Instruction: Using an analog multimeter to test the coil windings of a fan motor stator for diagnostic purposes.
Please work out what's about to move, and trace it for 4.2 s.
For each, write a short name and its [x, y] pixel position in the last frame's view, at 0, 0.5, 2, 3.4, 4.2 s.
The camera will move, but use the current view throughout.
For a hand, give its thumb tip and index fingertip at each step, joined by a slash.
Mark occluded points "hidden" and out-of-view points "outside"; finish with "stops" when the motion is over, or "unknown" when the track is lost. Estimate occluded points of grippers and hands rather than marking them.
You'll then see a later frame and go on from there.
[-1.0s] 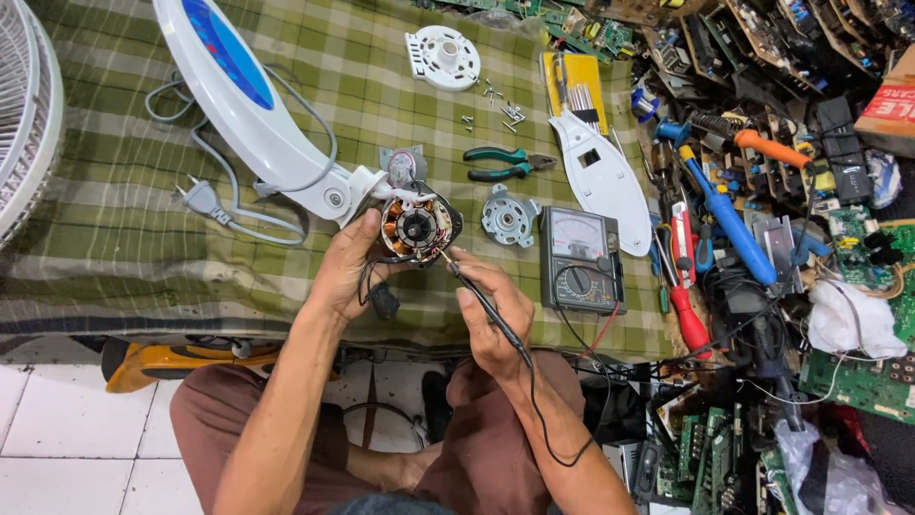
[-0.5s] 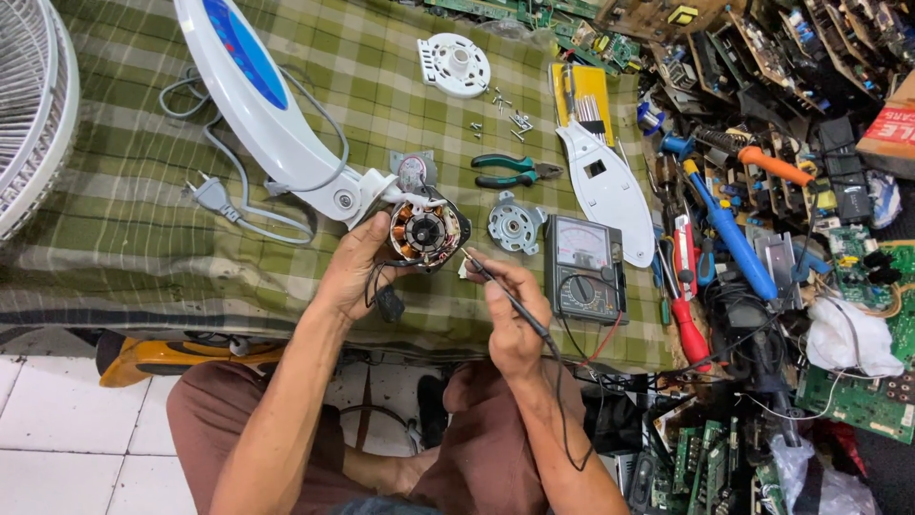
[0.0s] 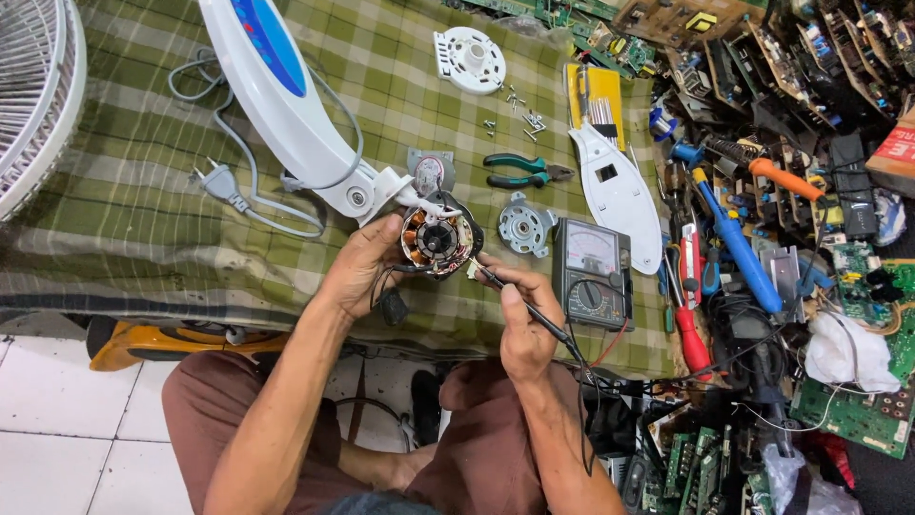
fan motor stator with copper coils on white fan neck: [436, 237] [435, 241] [431, 244] [430, 243] [417, 249]
cutting pliers with worn yellow handles: hidden hidden hidden [744, 223] [519, 270]
right hand: [511, 286]/[496, 273] [506, 284]/[494, 272] [558, 462]/[554, 468] [792, 188]/[792, 164] [504, 283]/[523, 267]

